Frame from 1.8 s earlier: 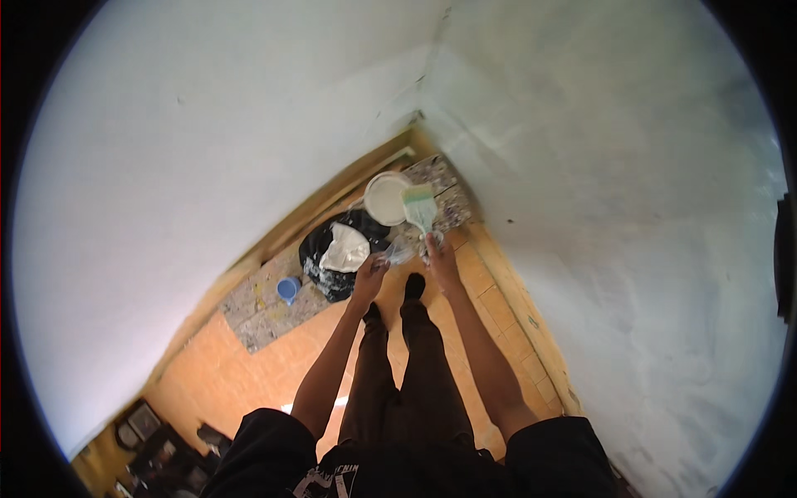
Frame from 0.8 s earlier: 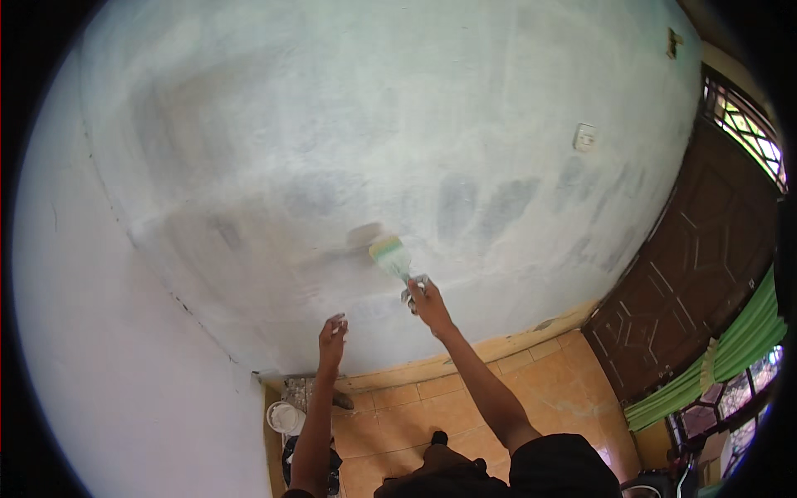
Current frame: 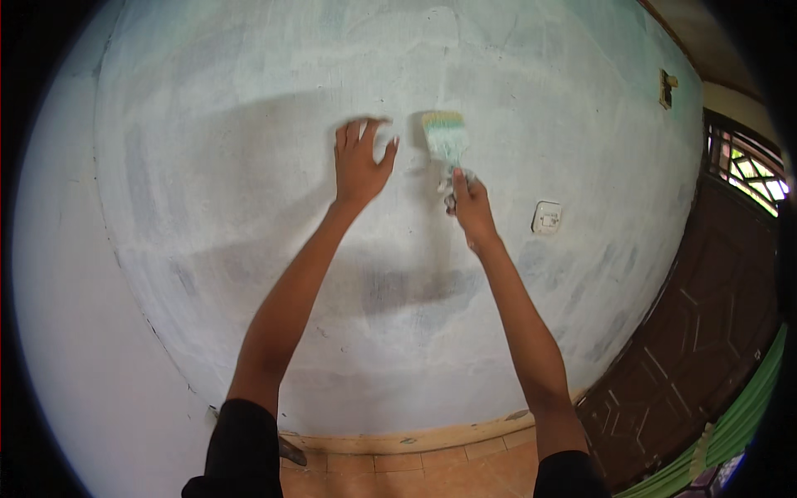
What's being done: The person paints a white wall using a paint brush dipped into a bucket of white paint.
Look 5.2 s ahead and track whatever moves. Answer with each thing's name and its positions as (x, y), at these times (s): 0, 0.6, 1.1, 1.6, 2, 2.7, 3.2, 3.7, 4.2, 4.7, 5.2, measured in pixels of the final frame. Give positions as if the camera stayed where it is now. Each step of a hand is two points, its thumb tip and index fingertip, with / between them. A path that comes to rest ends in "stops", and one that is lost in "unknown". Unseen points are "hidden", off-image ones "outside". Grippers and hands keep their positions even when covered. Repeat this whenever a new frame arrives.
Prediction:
green paint brush: (448, 146) (425, 123) (421, 89) (426, 88) (423, 184) (415, 210) (415, 227) (402, 244) (412, 222) (409, 160) (417, 124)
left hand: (391, 142)/(387, 123) (378, 83)/(384, 65) (373, 85)/(375, 61) (368, 96)/(370, 72) (368, 101)/(370, 74) (369, 103)/(372, 78) (368, 107)/(372, 82) unknown
right hand: (455, 169)/(444, 183) (427, 144)/(417, 155) (424, 101)/(415, 117) (428, 103)/(422, 126) (424, 202)/(417, 223) (420, 227)/(413, 249) (418, 240)/(412, 261) (405, 256)/(400, 277) (417, 235)/(411, 256) (413, 178)/(404, 197) (423, 139)/(415, 162)

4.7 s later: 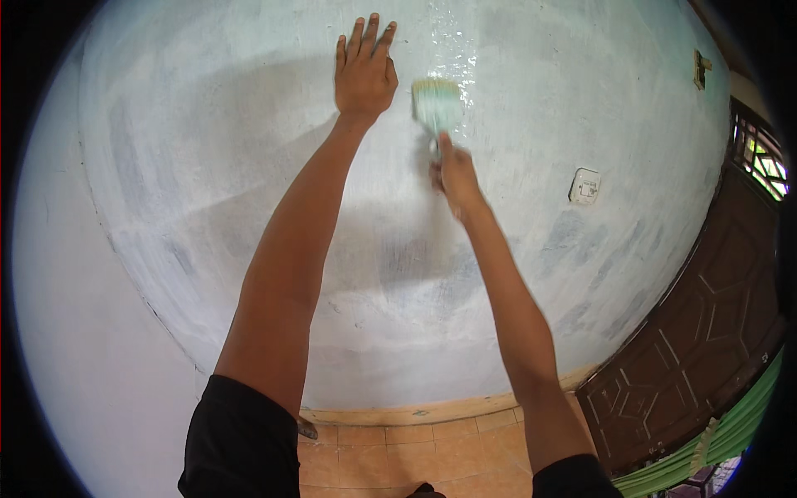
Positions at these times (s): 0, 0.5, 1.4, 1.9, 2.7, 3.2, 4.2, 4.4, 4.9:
green paint brush: (437, 113) (448, 73) (465, 119) (472, 135) (497, 58) (469, 140) (440, 183) (439, 85) (431, 197)
right hand: (442, 134)/(430, 157) (455, 90)/(444, 117) (476, 137)/(464, 160) (482, 142)/(468, 166) (502, 76)/(491, 100) (479, 156)/(470, 182) (448, 186)/(438, 211) (448, 108)/(436, 133) (436, 208)/(428, 234)

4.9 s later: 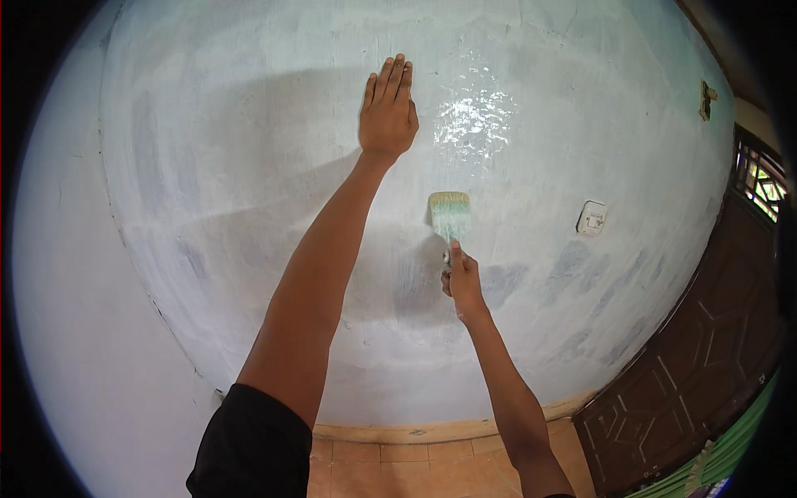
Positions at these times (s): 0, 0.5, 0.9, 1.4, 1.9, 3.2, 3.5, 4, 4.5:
green paint brush: (451, 223) (450, 238) (465, 184) (482, 162) (491, 161) (499, 87) (480, 212) (519, 107) (526, 99)
right hand: (455, 233)/(445, 257) (457, 245)/(449, 271) (473, 206)/(464, 231) (485, 186)/(478, 211) (497, 184)/(487, 210) (506, 107)/(491, 131) (492, 223)/(480, 247) (529, 117)/(520, 137) (534, 113)/(526, 133)

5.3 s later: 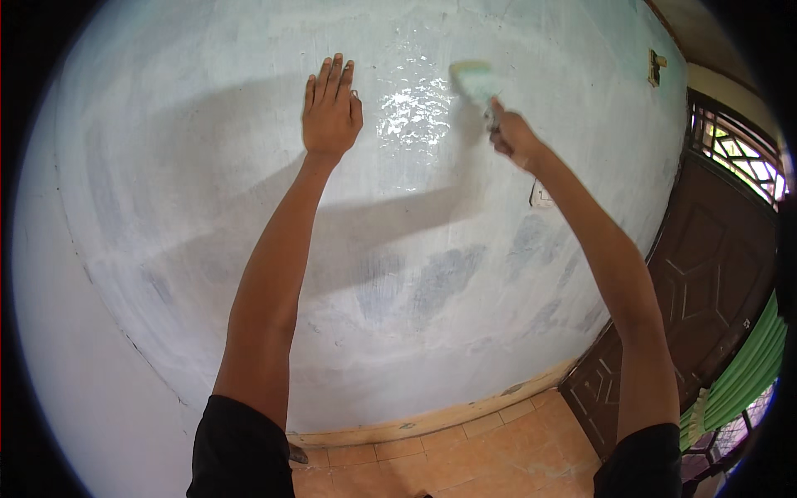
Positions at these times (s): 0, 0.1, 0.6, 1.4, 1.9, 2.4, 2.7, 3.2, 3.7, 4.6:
green paint brush: (478, 87) (496, 54) (479, 74) (520, 62) (527, 59) (528, 87) (519, 64) (509, 97) (506, 108) (508, 96)
right hand: (492, 95)/(489, 119) (500, 71)/(493, 94) (491, 86)/(485, 107) (526, 72)/(519, 93) (534, 73)/(528, 91) (536, 103)/(530, 122) (528, 77)/(524, 93) (518, 113)/(512, 125) (511, 121)/(502, 136) (510, 112)/(500, 131)

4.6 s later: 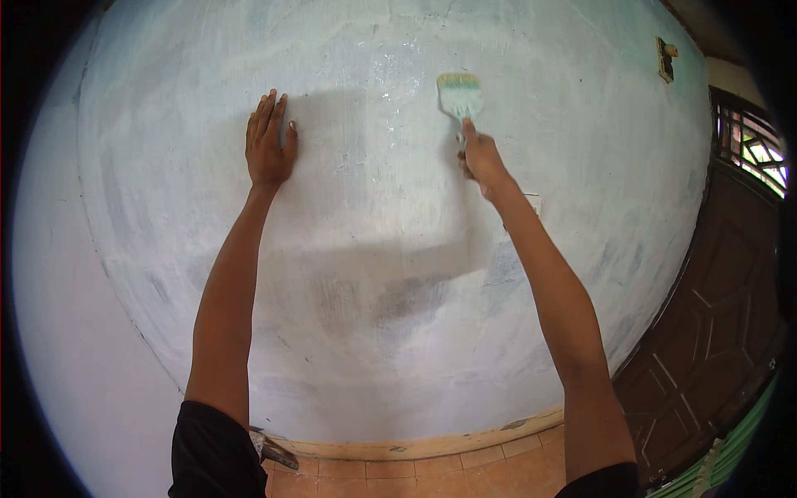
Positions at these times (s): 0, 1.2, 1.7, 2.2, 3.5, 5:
green paint brush: (462, 103) (468, 117) (473, 107) (475, 117) (444, 415) (226, 463)
left hand: (288, 123)/(285, 97) (289, 124)/(285, 97) (290, 125)/(286, 97) (287, 124)/(284, 97) (355, 460)/(357, 449) (198, 484)/(198, 479)
right hand: (465, 121)/(458, 144) (471, 132)/(466, 155) (477, 122)/(469, 147) (480, 136)/(470, 159) (449, 441)/(432, 447) (236, 479)/(240, 491)

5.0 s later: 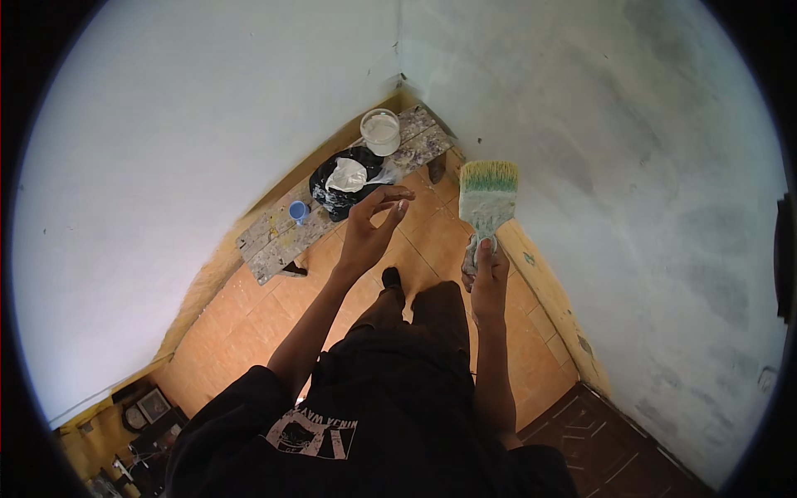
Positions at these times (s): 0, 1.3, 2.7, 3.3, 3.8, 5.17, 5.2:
green paint brush: (487, 208) (389, 128) (384, 138) stops
left hand: (406, 203)/(408, 193) (367, 143)/(357, 139) (371, 144)/(361, 135) stops
right hand: (484, 238)/(471, 254) (397, 130)/(412, 132) (391, 134)/(396, 132) stops

